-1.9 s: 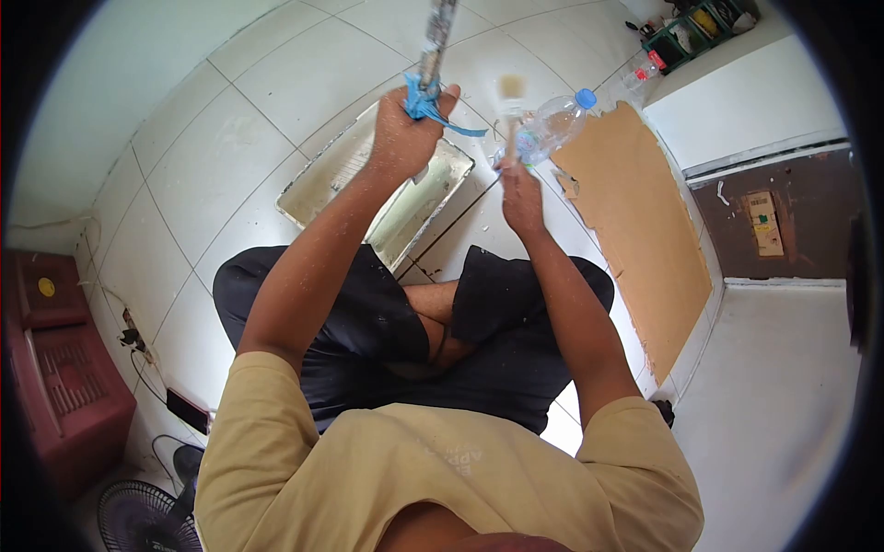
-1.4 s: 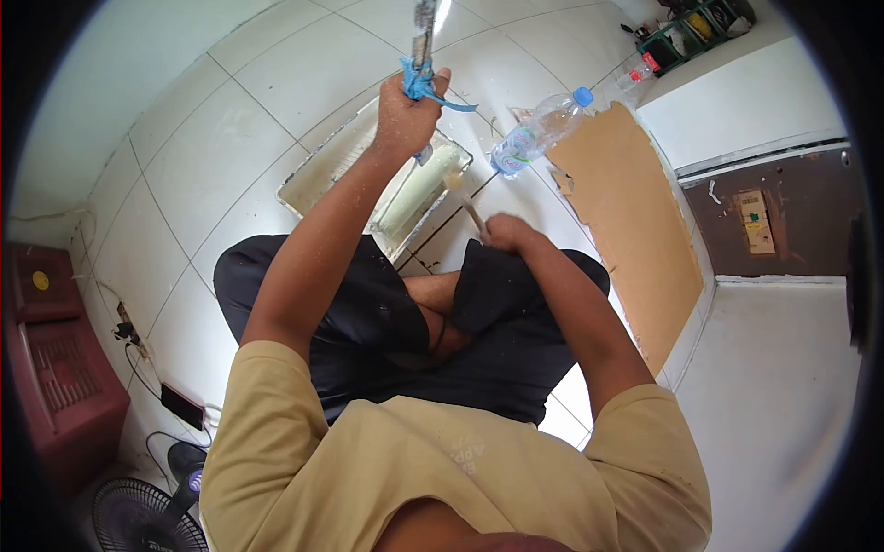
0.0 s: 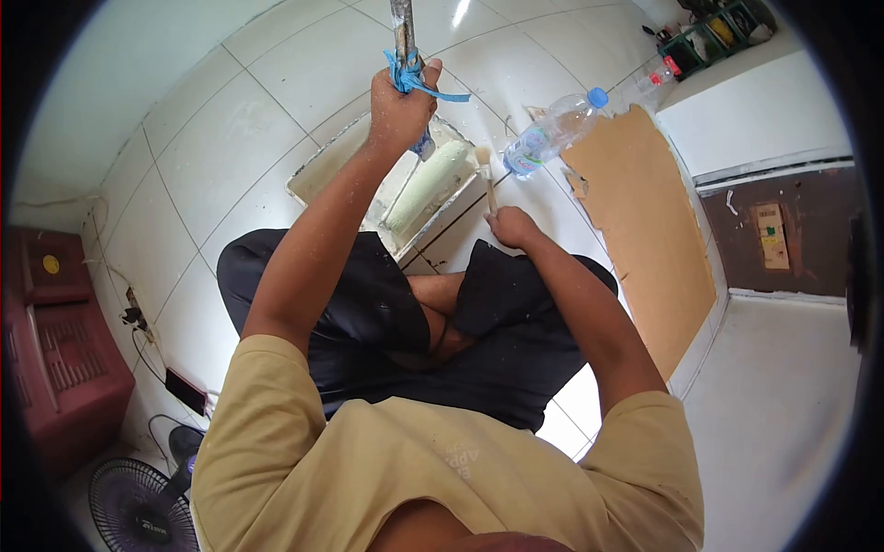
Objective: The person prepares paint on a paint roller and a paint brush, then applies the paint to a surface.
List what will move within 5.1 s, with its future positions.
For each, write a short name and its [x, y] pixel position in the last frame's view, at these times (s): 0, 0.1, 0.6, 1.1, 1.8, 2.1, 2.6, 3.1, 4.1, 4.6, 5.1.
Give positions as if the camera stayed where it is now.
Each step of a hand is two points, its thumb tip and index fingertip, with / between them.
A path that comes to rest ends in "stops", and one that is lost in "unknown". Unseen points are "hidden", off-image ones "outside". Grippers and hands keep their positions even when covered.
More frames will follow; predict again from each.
paint roller on a long pole with blue tie: [407, 76] [411, 77] [420, 79] [334, 87] [388, 62] [365, 61] [398, 69] [388, 68] [369, 55] [327, 52] [331, 51]
wooden-handled paint brush: [488, 177] [497, 140] [489, 163] [477, 145] [483, 141] [483, 131] [517, 113] [512, 102] [509, 44] [450, 73] outside
left hand: [438, 67]/[425, 90] [440, 66]/[427, 89] [448, 67]/[435, 94] [336, 1]/[326, 31] [414, 50]/[402, 82] [389, 46]/[381, 76] [425, 61]/[409, 89] [411, 56]/[403, 83] [391, 47]/[382, 76] [350, 40]/[343, 67] [352, 40]/[349, 69]
right hand: [495, 196]/[504, 207] [496, 183]/[504, 192] [485, 206]/[496, 216] [491, 175]/[497, 186] [485, 163]/[495, 179] [481, 146]/[489, 166] [490, 158]/[499, 178] [495, 152]/[499, 171] [463, 91]/[464, 108] [433, 108]/[444, 117] [430, 32]/[431, 46]

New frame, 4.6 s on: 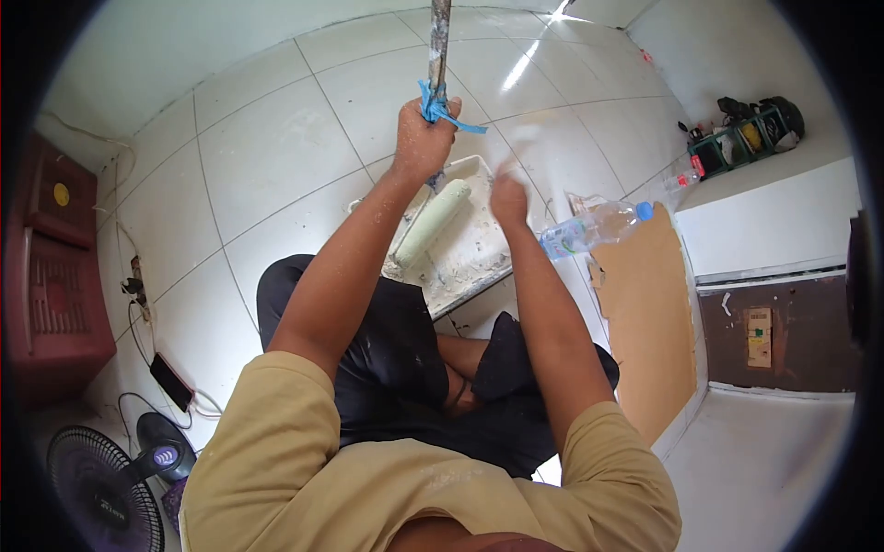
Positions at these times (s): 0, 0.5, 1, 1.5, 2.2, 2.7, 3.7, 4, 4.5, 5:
paint roller on a long pole with blue tie: [435, 105] [440, 105] [439, 104] [435, 111] [451, 116] [447, 114] [453, 116] [457, 118] [451, 120] [437, 97]
wooden-handled paint brush: [517, 149] [568, 86] [516, 113] [474, 165] [521, 157] [542, 165] [511, 139] [510, 141] [506, 155] [516, 245]
left hand: [461, 101]/[447, 126] [463, 103]/[452, 130] [462, 104]/[451, 130] [459, 106]/[450, 130] [472, 106]/[460, 128] [475, 104]/[462, 129] [474, 115]/[464, 137] [476, 118]/[465, 137] [472, 110]/[458, 137] [473, 90]/[460, 108]
right hand: [493, 179]/[499, 189] [531, 118]/[522, 128] [501, 150]/[502, 167] [494, 179]/[499, 184] [509, 183]/[510, 197] [537, 198]/[534, 218] [488, 181]/[494, 195] [489, 182]/[495, 196] [493, 189]/[499, 209] [520, 267]/[524, 285]

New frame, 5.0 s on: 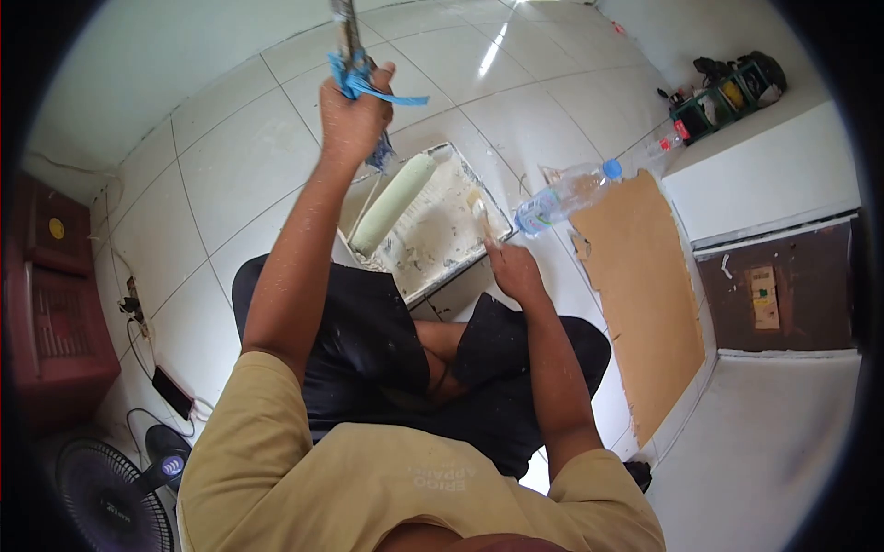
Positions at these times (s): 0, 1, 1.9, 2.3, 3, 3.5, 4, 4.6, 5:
paint roller on a long pole with blue tie: [359, 83] [389, 99] [413, 117] [418, 119] [409, 112] [407, 110] stops
wooden-handled paint brush: [482, 221] [506, 62] [503, 126] [502, 123] [519, 141] [472, 146] [479, 144] [546, 94] [486, 124]
left hand: [394, 70]/[382, 89] [420, 96]/[408, 112] [442, 110]/[426, 130] [444, 116]/[427, 138] [438, 107]/[424, 127] [434, 106]/[421, 126] stops
right hand: [487, 242]/[496, 261] [477, 116]/[477, 125] [497, 166]/[492, 178] [491, 163]/[488, 176] [487, 153]/[485, 161] [465, 172]/[472, 187] [473, 163]/[475, 178] [504, 132]/[496, 146] [474, 165]/[479, 182]

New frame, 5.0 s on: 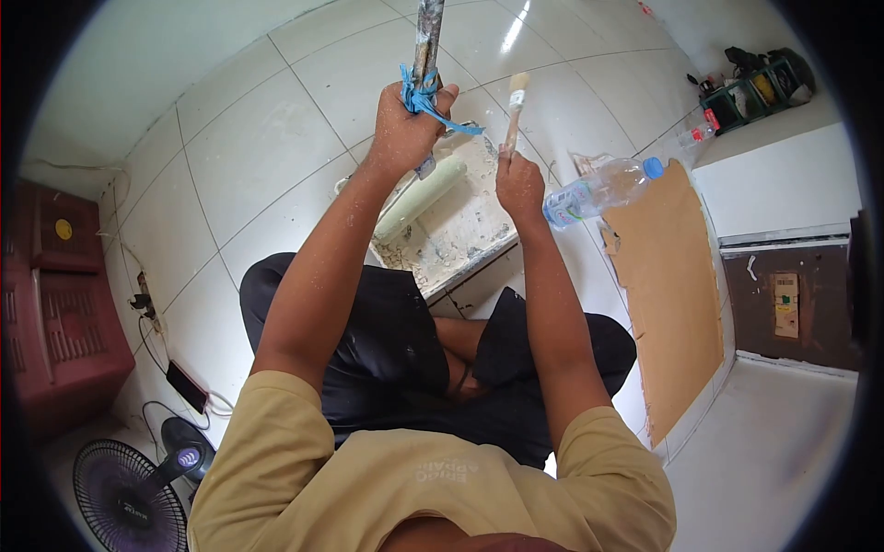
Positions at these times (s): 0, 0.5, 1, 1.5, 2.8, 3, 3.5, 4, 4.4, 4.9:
paint roller on a long pole with blue tie: [420, 94] [415, 106] [421, 109] [502, 130] [563, 244] [506, 198] [405, 115] [375, 90] [357, 76] [348, 71]
wooden-handled paint brush: [515, 108] [531, 240] [590, 280] [587, 287] stops
paint-stained roller tray: [434, 221] [434, 221] [434, 221] [434, 221] [383, 106] [373, 96] [358, 99] stops
clear plastic bottle with blue cap: [601, 190] [601, 190] [601, 190] [601, 190] [601, 190] [601, 190] [601, 190] [601, 190] [594, 191] [669, 262]
left hand: [455, 89]/[442, 110] [457, 97]/[438, 123] [466, 103]/[442, 138] [518, 161]/[493, 159] [313, 112]/[312, 114] [310, 125]/[306, 132] [371, 103]/[361, 62] [336, 42]/[316, 23] [356, 39]/[349, 15] [355, 46]/[355, 50]
right hand: [502, 154]/[507, 171] [571, 259]/[568, 282] [617, 275]/[620, 285] [604, 283]/[635, 268] [621, 249]/[590, 243] [547, 182]/[505, 196] [394, 82]/[406, 106] [482, 192]/[499, 186] [569, 217]/[600, 203] [657, 265]/[668, 255]

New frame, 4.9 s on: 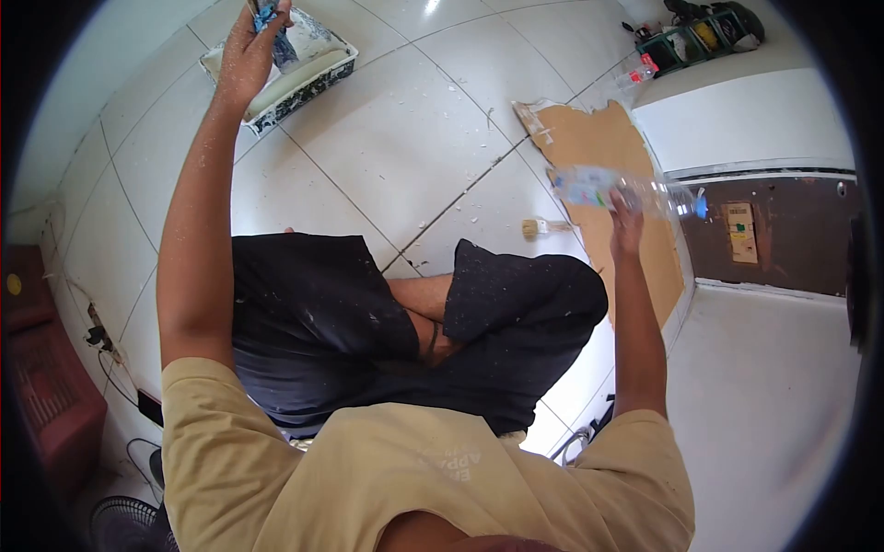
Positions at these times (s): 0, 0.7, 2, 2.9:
clear plastic bottle with blue cap: [626, 193] [640, 345] hidden hidden
left hand: [284, 7]/[283, 13] [271, 14]/[276, 17] outside/[270, 6] outside/[279, 9]
right hand: [612, 198]/[620, 188] [598, 328]/[587, 327] [420, 210]/[391, 169] [369, 204]/[347, 172]

